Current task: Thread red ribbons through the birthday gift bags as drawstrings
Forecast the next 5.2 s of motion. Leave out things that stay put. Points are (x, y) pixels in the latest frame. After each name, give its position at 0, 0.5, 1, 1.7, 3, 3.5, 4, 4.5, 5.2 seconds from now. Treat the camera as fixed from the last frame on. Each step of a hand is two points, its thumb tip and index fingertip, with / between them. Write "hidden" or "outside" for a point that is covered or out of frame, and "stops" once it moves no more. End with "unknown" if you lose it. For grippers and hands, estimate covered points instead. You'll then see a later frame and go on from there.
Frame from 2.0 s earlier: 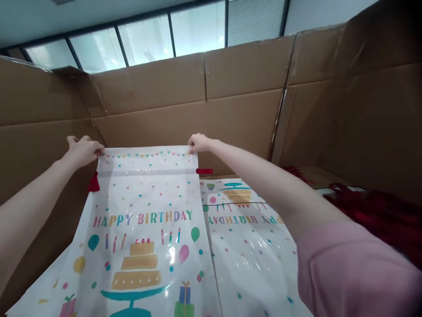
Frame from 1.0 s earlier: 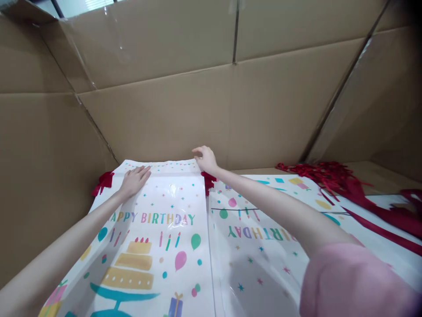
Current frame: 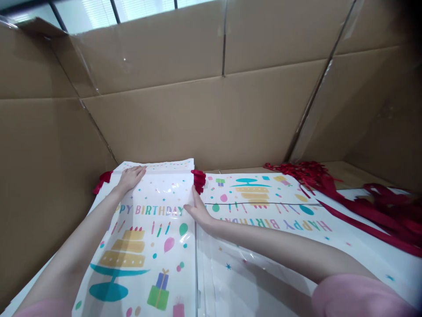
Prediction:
birthday gift bag with red drawstring: (142, 229) (143, 227) (156, 239) stops
bundle of red ribbons: (382, 211) (382, 211) (382, 211) (382, 211) hidden hidden hidden outside outside
red ribbon: hidden hidden hidden hidden outside (287, 166) (291, 205) stops
left hand: (144, 171)/(146, 167) (144, 168)/(145, 165) (207, 181)/(206, 180) (412, 246)/(409, 240) (341, 142)/(332, 145) (252, 156)/(245, 157) (379, 215)/(372, 211) (380, 222)/(375, 217) outside
right hand: (186, 206)/(195, 185) (202, 216)/(205, 191) (262, 309)/(233, 252) outside outside outside outside outside/(408, 226) outside

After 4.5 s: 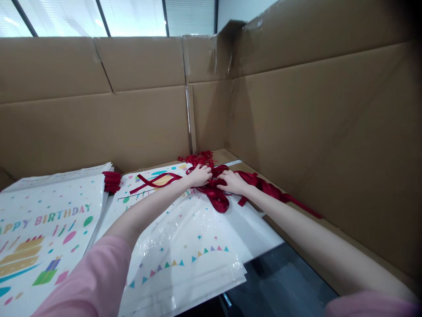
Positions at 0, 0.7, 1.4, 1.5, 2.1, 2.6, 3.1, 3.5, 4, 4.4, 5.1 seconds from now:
bundle of red ribbons: (234, 187) (220, 171) (232, 159) (235, 159) (260, 160) (254, 189) (249, 192) (248, 192) (246, 192) (244, 193) (238, 188)
left hand: (208, 182)/(209, 179) (205, 157)/(210, 155) (200, 153)/(206, 149) (215, 152)/(218, 140) (241, 139)/(242, 136) (229, 171)/(233, 166) (237, 172)/(233, 169) (231, 166)/(231, 169) (228, 168)/(225, 172) (224, 167)/(219, 168) (171, 163)/(168, 166)
right hand: (218, 186)/(217, 180) (221, 152)/(223, 151) (233, 129)/(238, 129) (233, 128)/(238, 128) (281, 143)/(287, 137) (257, 171)/(263, 169) (239, 174)/(244, 172) (237, 172)/(237, 169) (235, 174)/(235, 170) (231, 174)/(232, 170) (238, 170)/(239, 167)

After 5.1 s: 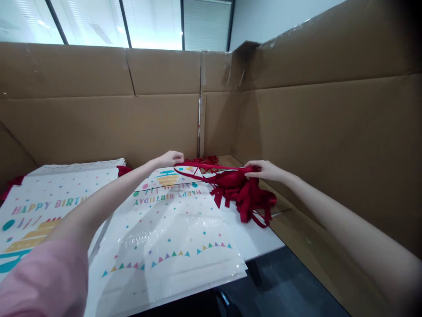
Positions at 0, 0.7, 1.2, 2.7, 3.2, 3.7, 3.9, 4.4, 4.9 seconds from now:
bundle of red ribbons: (244, 190) (239, 191) (250, 191) (247, 195) (252, 194) stops
red ribbon: (201, 166) (181, 167) (141, 172) (171, 203) (210, 222) (197, 200) (196, 201) (199, 201) (200, 200)
left hand: (184, 162)/(180, 164) (164, 162)/(160, 165) (113, 159)/(109, 162) (144, 192)/(143, 195) (203, 213)/(211, 218) (213, 225)/(214, 229) (213, 227)/(220, 231) (194, 186)/(194, 188) (185, 189)/(185, 189)
right hand: (245, 174)/(246, 172) (234, 170)/(238, 173) (265, 169)/(269, 174) (229, 167)/(232, 168) (179, 152)/(176, 152) (184, 158)/(180, 160) (180, 165)/(177, 168) (189, 176)/(191, 184) (190, 191)/(195, 197)

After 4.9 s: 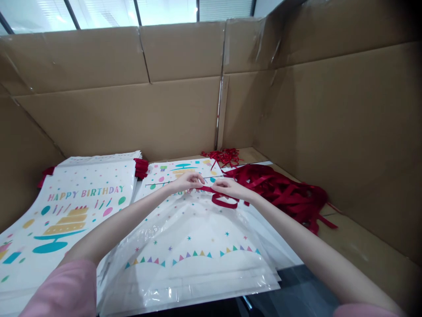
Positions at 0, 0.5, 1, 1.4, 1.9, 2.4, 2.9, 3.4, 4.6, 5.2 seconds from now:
red ribbon: (223, 199) (223, 202) (222, 204) (217, 210) (212, 214) (212, 218) (211, 238) (238, 269) (265, 254) (275, 261)
thin metal threading rod: (185, 180) (187, 180) (185, 184) (166, 208) (162, 209) (162, 220) (151, 277) outside outside outside
left hand: (205, 186)/(205, 185) (176, 182)/(174, 183) (150, 193)/(152, 194) (118, 224)/(123, 224) (112, 229)/(118, 229) (113, 240)/(120, 239) (106, 275)/(114, 270) outside (211, 258)/(213, 236) (247, 253)/(241, 237)
right hand: (211, 188)/(217, 195) (212, 195)/(217, 199) (216, 194)/(218, 197) (209, 200)/(210, 200) (204, 202)/(206, 202) (206, 208)/(208, 202) (213, 226)/(207, 221) (237, 256)/(227, 235) (262, 231)/(271, 231) (253, 244)/(257, 246)

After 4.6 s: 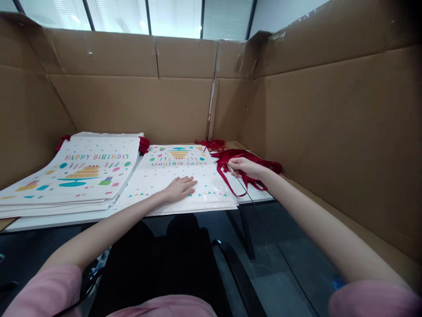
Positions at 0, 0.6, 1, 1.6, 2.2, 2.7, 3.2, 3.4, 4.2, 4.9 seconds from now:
red ribbon: (228, 181) (236, 192) (237, 195) (238, 195) (237, 195) (237, 195) (237, 195) (238, 195) (238, 193) (231, 195)
thin metal threading rod: (258, 216) (237, 223) (236, 225) (234, 225) (234, 221) (235, 221) (238, 225) (241, 233) (261, 228) (276, 233)
left hand: (194, 190)/(197, 183) (218, 187)/(216, 182) (219, 188)/(218, 182) (217, 184)/(219, 183) (218, 185)/(218, 181) (216, 183)/(216, 184) (216, 183)/(216, 185) (216, 186)/(217, 188) (214, 191)/(215, 192) (214, 191)/(215, 192)
right hand: (227, 165)/(233, 169) (223, 181)/(226, 186) (224, 181)/(228, 186) (225, 179)/(228, 185) (222, 178)/(225, 183) (222, 180)/(225, 185) (221, 181)/(226, 186) (220, 180)/(225, 186) (217, 185)/(225, 187) (216, 194)/(224, 195)

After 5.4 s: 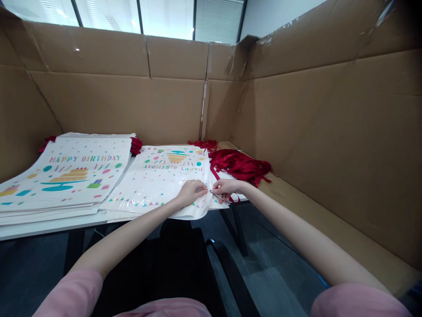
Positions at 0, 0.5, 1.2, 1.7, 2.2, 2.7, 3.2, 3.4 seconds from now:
thin metal threading rod: (267, 229) (268, 228) (306, 235) (305, 226) (310, 232) (309, 227) (303, 221) (302, 221)
left hand: (208, 191)/(208, 192) (208, 192)/(209, 194) (209, 200)/(211, 198) stops
right hand: (207, 192)/(216, 195) (208, 195)/(216, 196) (208, 194)/(218, 199) (209, 194)/(220, 199) (217, 196)/(226, 202) (216, 200)/(225, 199) (212, 197)/(221, 197) (211, 197)/(222, 197)

